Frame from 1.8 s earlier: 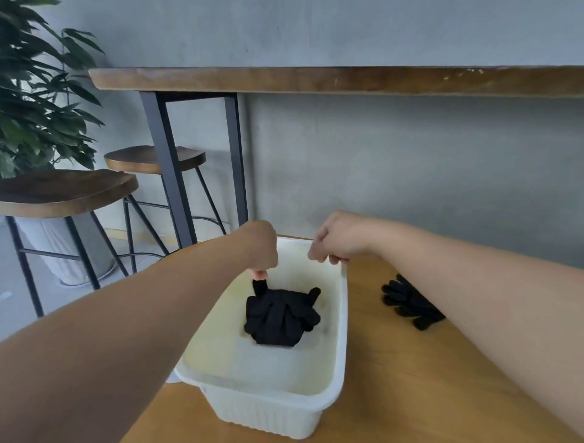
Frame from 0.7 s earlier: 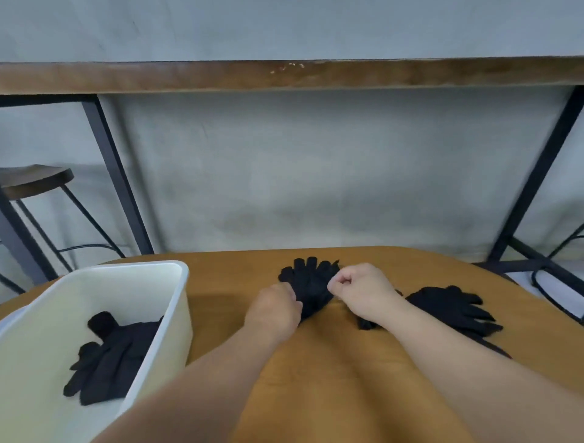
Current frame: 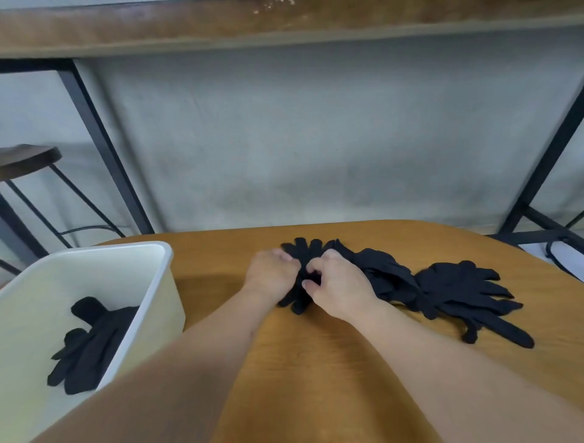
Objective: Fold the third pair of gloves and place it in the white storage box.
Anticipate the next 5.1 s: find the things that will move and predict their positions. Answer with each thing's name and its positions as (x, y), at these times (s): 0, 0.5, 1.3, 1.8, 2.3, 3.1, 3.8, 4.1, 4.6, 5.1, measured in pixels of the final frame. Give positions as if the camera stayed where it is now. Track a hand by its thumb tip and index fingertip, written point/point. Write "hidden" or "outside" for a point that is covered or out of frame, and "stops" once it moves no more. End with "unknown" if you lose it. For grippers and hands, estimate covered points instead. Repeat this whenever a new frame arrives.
black knit glove: (304, 272) (312, 265) (305, 388) (308, 407) (307, 413) stops
black knit glove: (381, 271) (381, 271) (381, 271) (381, 271) (377, 277) (384, 283) (397, 271) (342, 328) (292, 317) (293, 435)
left hand: (295, 258)/(297, 264) (310, 235)/(320, 224) outside outside (332, 329)/(341, 342) (365, 259)/(369, 258) (366, 215)/(358, 225) (330, 257)/(326, 257) (286, 256)/(294, 258) outside
right hand: (303, 276)/(304, 271) (332, 226)/(332, 240) outside outside (384, 270)/(387, 252) (385, 255)/(376, 255) (393, 205)/(395, 214) (344, 255)/(339, 256) (307, 259)/(298, 270) outside

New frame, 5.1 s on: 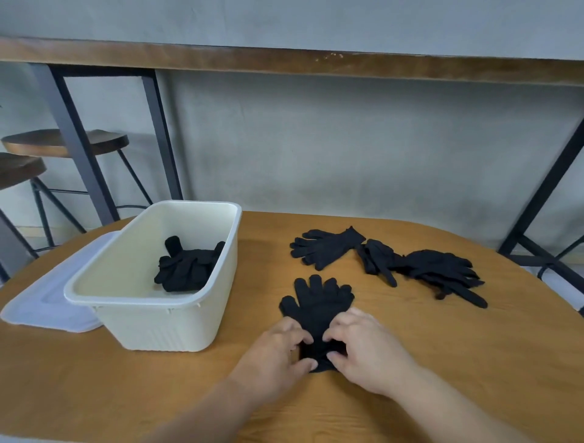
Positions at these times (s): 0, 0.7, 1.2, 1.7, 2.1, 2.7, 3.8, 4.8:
black knit glove: (317, 327) (315, 326) (313, 327) (313, 328) (321, 328) (318, 333) (323, 343) (321, 327)
black knit glove: (318, 320) (313, 322) (312, 324) (312, 324) (320, 325) (318, 328) (319, 336) (322, 329)
left hand: (319, 359)/(317, 337) (313, 365)/(312, 331) (279, 316)/(280, 286) (274, 320)/(284, 294) (308, 332)/(313, 313) (307, 321)/(309, 303) (326, 353)/(324, 339) (321, 375)/(321, 348)
right hand: (322, 345)/(315, 329) (312, 351)/(304, 346) (315, 350)/(306, 347) (310, 358)/(302, 352) (322, 339)/(311, 341) (318, 337)/(314, 324) (318, 293)/(312, 298) (328, 354)/(315, 343)

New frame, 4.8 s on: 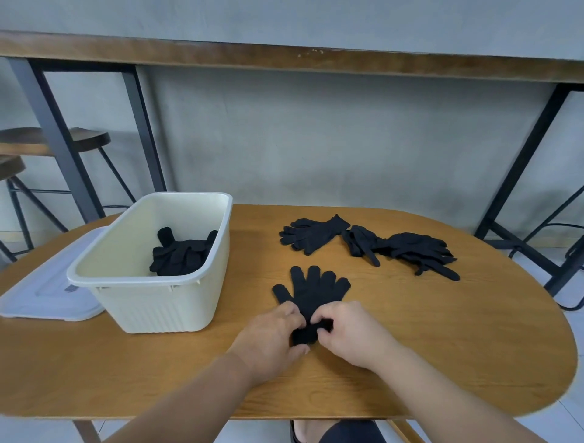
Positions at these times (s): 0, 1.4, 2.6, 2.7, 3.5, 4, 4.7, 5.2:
black knit glove: (311, 304) (308, 301) (306, 304) (306, 304) (306, 302) (308, 297) (163, 224) (176, 266)
black knit glove: (312, 301) (308, 299) (306, 302) (306, 303) (306, 300) (308, 297) (163, 223) (176, 265)
left hand: (313, 342)/(312, 320) (307, 309)/(307, 302) (307, 314)/(306, 295) (305, 314)/(306, 297) (299, 284)/(301, 287) (309, 307)/(294, 298) (163, 221)/(167, 212) (168, 269)/(167, 261)
right hand: (319, 324)/(307, 315) (315, 312)/(306, 304) (310, 318)/(305, 297) (312, 316)/(305, 297) (313, 289)/(306, 290) (310, 300)/(307, 301) (175, 222)/(181, 219) (181, 270)/(191, 264)

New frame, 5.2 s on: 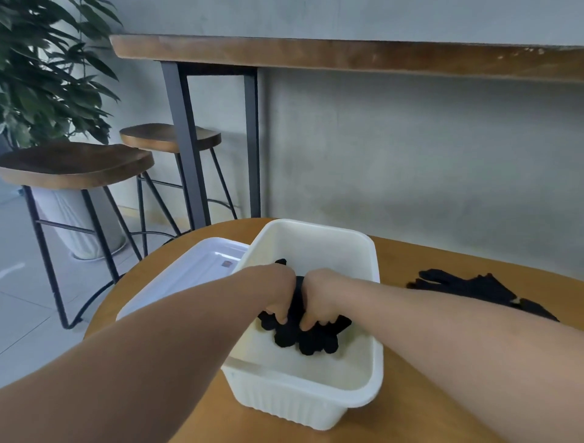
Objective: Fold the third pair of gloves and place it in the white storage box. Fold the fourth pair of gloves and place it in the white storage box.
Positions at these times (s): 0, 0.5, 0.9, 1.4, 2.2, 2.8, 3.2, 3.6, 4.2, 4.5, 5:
black knit glove: (299, 324) (293, 324) (292, 330) (296, 325) (320, 335) stops
black knit glove: (299, 322) (293, 322) (292, 328) (296, 323) (321, 333) stops
black knit glove: (470, 287) (470, 287) (470, 287) (470, 287) (470, 287) (470, 287) (468, 299) (492, 299) (553, 343) (554, 338) (488, 423)
left hand: (286, 320)/(281, 304) (283, 310)/(274, 310) (279, 314)/(272, 313) (278, 316)/(268, 316) (452, 240)/(457, 245) (489, 303)/(484, 309) (497, 290)/(498, 289) (527, 274)/(526, 240) outside/(574, 286) (565, 357)/(582, 356) outside
right hand: (303, 328)/(312, 319) (303, 318)/(307, 321) (300, 324)/(309, 330) (314, 319)/(319, 326) (513, 216)/(527, 250) (545, 311)/(541, 322) (510, 293)/(507, 294) (544, 275)/(550, 277) outside outside outside

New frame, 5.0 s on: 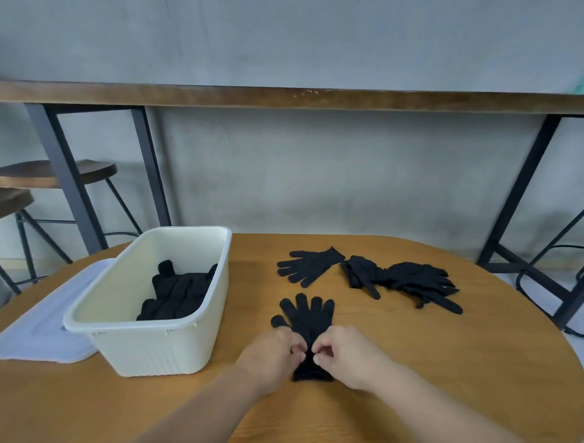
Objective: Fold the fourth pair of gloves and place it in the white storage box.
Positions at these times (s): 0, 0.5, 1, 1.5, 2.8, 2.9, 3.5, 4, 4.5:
black knit glove: (361, 273) (361, 273) (352, 267) (360, 260) (313, 261) (312, 256) (308, 272) (310, 263) (305, 332)
left hand: (304, 351)/(309, 349) (324, 311)/(326, 320) (339, 271)/(339, 270) (345, 247)/(344, 250) (311, 240)/(308, 238) (310, 240)/(308, 237) (306, 230)/(301, 234) (303, 265)/(305, 262) (308, 372)/(299, 337)
right hand: (314, 355)/(308, 356) (344, 308)/(341, 318) (354, 262)/(355, 258) (363, 241)/(356, 246) (325, 234)/(320, 238) (324, 234)/(319, 238) (318, 227)/(318, 233) (319, 258)/(314, 261) (307, 351)/(296, 333)

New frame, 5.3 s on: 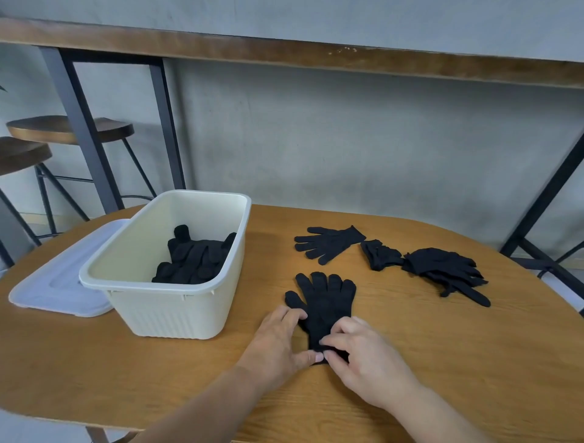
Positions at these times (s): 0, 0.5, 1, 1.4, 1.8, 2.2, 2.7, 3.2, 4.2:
black knit glove: (323, 317) (325, 317) (328, 318) (329, 316) (332, 322) (333, 320) (335, 320) stops
black knit glove: (324, 312) (326, 313) (330, 316) (331, 314) (334, 320) (335, 317) (338, 316) stops
left hand: (324, 352)/(310, 309) (321, 365)/(323, 326) (318, 358)/(321, 340) (320, 349)/(322, 335) (321, 325)/(325, 307) (313, 307)/(312, 279) (324, 293)/(330, 277) (329, 357)/(332, 352) (331, 320)/(329, 322)
right hand: (322, 347)/(312, 336) (330, 351)/(323, 341) (325, 346)/(322, 356) (326, 351)/(316, 336) (334, 356)/(322, 347) (340, 363)/(323, 347) (344, 352)/(325, 342) (341, 359)/(330, 348) (345, 324)/(348, 336)

